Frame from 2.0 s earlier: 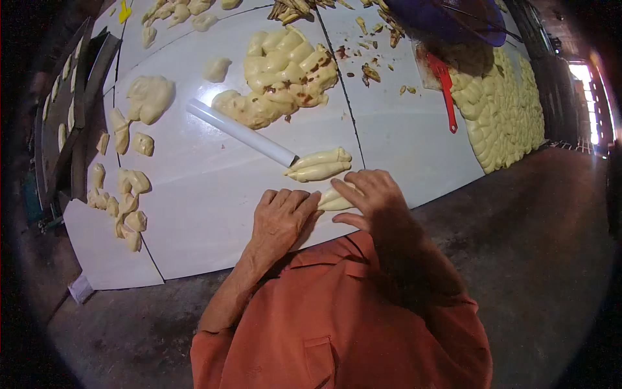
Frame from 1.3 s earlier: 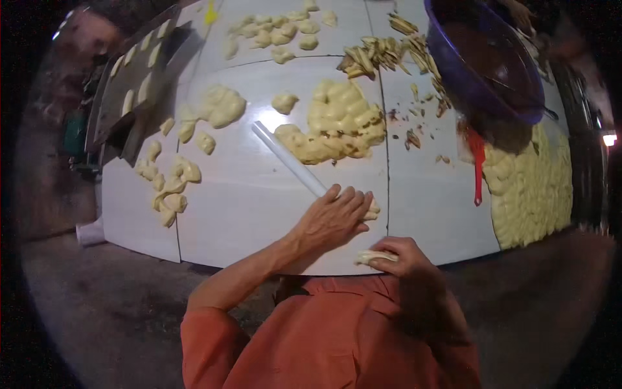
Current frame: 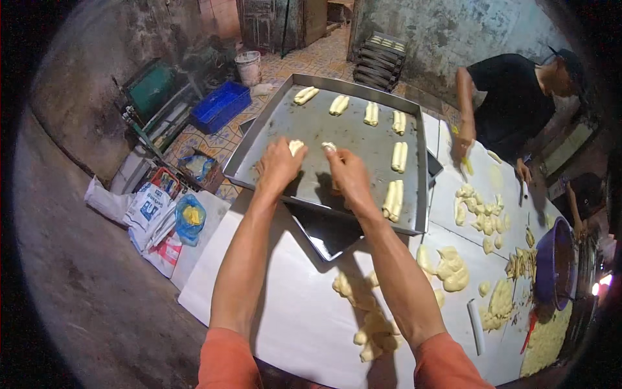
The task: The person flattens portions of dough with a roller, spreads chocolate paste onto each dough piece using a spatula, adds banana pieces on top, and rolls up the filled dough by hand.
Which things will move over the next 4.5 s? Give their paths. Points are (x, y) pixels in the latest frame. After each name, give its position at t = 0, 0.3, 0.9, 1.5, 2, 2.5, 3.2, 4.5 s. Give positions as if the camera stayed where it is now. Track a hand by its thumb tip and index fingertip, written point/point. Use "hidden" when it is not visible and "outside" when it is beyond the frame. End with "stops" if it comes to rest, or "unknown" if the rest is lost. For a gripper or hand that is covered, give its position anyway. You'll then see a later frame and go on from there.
rolled filled dough: (294, 149) (287, 162) (283, 167) stops
rolled filled dough: (331, 156) (313, 176) (312, 174) (314, 171) (313, 174) stops
left hand: (296, 148)/(277, 144) (297, 164)/(277, 146) (281, 186)/(273, 155) (310, 187)/(297, 175) (243, 244)/(230, 226) (227, 316)/(232, 312) (243, 334)/(240, 330) (285, 303)/(281, 304)
right hand: (317, 154)/(322, 165) (312, 159)/(325, 157) (315, 171)/(334, 149) (322, 172)/(326, 160) (430, 319)/(430, 311) (450, 331)/(453, 322) (487, 309)/(496, 299) (301, 346)/(295, 321)

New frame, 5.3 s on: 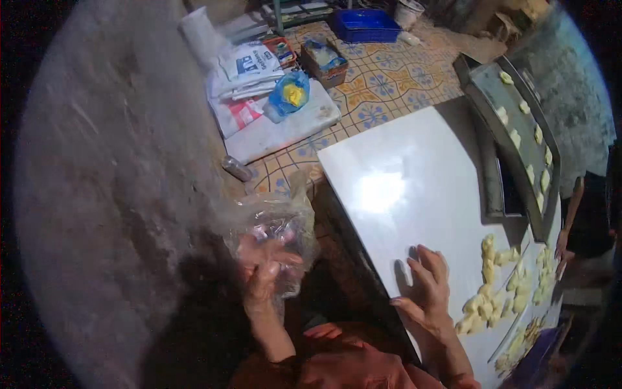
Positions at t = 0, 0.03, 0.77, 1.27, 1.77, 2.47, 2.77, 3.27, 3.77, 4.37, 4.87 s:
white rolling pin: (505, 337) (505, 337) (505, 337) (505, 337) (503, 325) (512, 314) stops
clear plastic bag: (272, 238) (281, 243) (475, 357) (470, 365) (473, 347) (464, 384) (441, 368) (441, 365) outside outside outside
left hand: (273, 264)/(256, 222) (282, 272)/(266, 221) (475, 367)/(488, 321) (466, 340)/(480, 309) (497, 331)/(500, 332) (464, 344)/(477, 328) (457, 341)/(471, 326) (465, 351)/(478, 338) (450, 358)/(459, 345) (453, 353)/(479, 332) outside
right hand: (385, 304)/(411, 256) (382, 310)/(411, 255) (472, 356)/(476, 344) (447, 370)/(464, 356) (445, 342)/(459, 329) (449, 380)/(469, 376) (420, 353)/(434, 335) (424, 342)/(440, 329) outside outside outside

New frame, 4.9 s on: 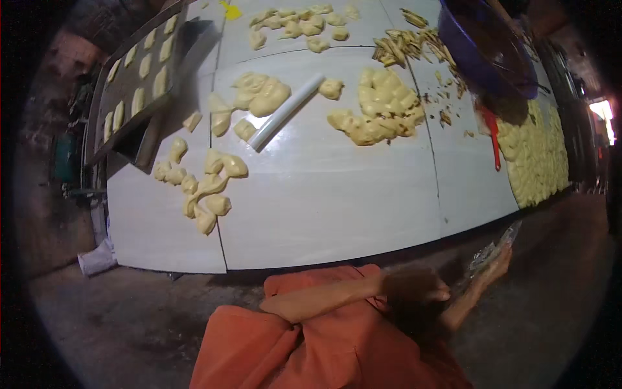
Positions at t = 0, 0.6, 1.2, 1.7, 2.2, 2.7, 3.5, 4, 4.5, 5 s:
white rolling pin: (287, 112) (287, 112) (287, 112) (287, 112) (287, 112) (287, 112) (287, 112) (287, 112) (296, 130) (314, 206)
clear plastic bag: (494, 251) (180, 250) (155, 176) (127, 169) (124, 180) stops
pale yellow dough portion: (234, 166) (234, 166) (234, 166) (271, 177) (331, 194) (307, 209) (308, 206) (310, 200) stops
left hand: (435, 308)/(444, 290) (182, 242)/(177, 227) (131, 159)/(122, 158) (143, 182)/(134, 166) (131, 188)/(116, 174) (295, 205)/(295, 195) (324, 238)/(307, 203) (326, 250)/(310, 212) (269, 196)/(247, 168) (303, 218)/(285, 191)
right hand: (510, 245)/(508, 237) (175, 237)/(172, 222) (249, 170)/(257, 157) (274, 174)/(282, 157) (339, 176)/(337, 169) (309, 202)/(314, 194) (306, 240)/(312, 197) (317, 123)/(308, 102) (320, 123)/(314, 114) (331, 204)/(317, 175)

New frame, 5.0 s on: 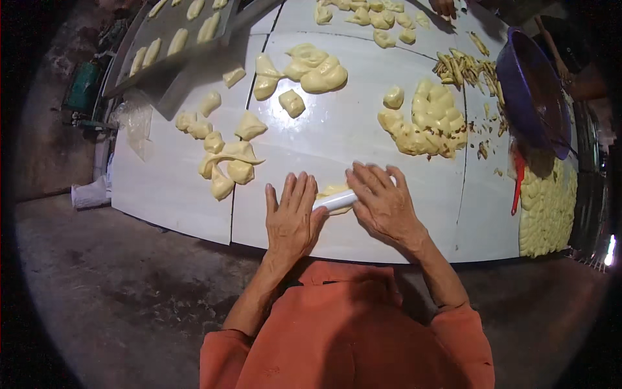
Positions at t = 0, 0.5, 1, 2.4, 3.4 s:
white rolling pin: (340, 199) (333, 147) (344, 192) (341, 136) (368, 120)
left hand: (323, 208)/(312, 176) (321, 109)/(308, 76) (339, 180)/(328, 141) (318, 156)/(310, 123) (295, 183)/(284, 152)
right hand: (356, 202)/(351, 169) (349, 123)/(356, 95) (356, 192)/(356, 160) (358, 159)/(357, 135) (294, 100)/(301, 93)

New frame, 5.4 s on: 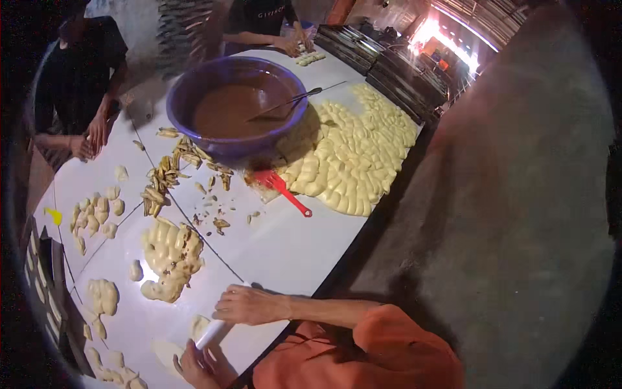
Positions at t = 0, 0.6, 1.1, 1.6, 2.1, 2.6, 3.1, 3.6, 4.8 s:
white rolling pin: (210, 332) (229, 330) (206, 323) (181, 306) (217, 327) (230, 336) (232, 332) (227, 337) (179, 299)
left hand: (208, 351)/(187, 340) (228, 351)/(212, 345) (203, 334)/(176, 325) (156, 297)/(134, 285) (210, 331)/(185, 317) (206, 336)/(195, 324) (179, 301)/(144, 290) (221, 346)/(203, 335) (162, 311)/(143, 302)
right hand: (230, 318)/(216, 311) (247, 318)/(231, 305) (211, 307)/(192, 288) (197, 304)/(179, 287) (229, 323)/(204, 308) (243, 330)/(223, 321) (185, 300)/(163, 267) (240, 329)/(224, 318) (204, 293)/(188, 283)

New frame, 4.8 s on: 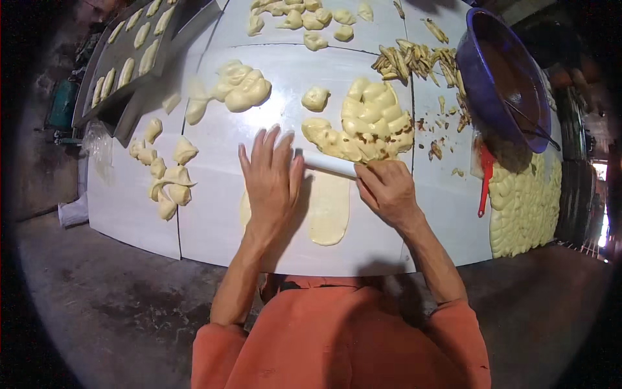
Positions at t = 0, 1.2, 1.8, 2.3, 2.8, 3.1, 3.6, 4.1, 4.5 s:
white rolling pin: (334, 165) hidden (447, 167) (447, 167) (443, 177) (397, 215) (397, 173) (399, 233) (402, 248)
pale yellow dough portion: (315, 98) (326, 122) (375, 209) (385, 212) stops
left hand: (302, 158)/(291, 132) (327, 127)/(327, 110) (378, 251)/(374, 216) (384, 253)/(374, 215) (368, 241)/(360, 212) (371, 219)/(356, 188) (376, 145)/(353, 106) (378, 217)/(367, 185) (379, 246)/(369, 217)
right hand: (358, 181)/(357, 161) (385, 128)/(382, 114) (370, 254)/(375, 207) (414, 180)/(427, 155) (436, 187)/(442, 166) (396, 209)/(395, 182) (392, 180)/(397, 146) (394, 223)/(393, 191) (400, 242)/(396, 221)

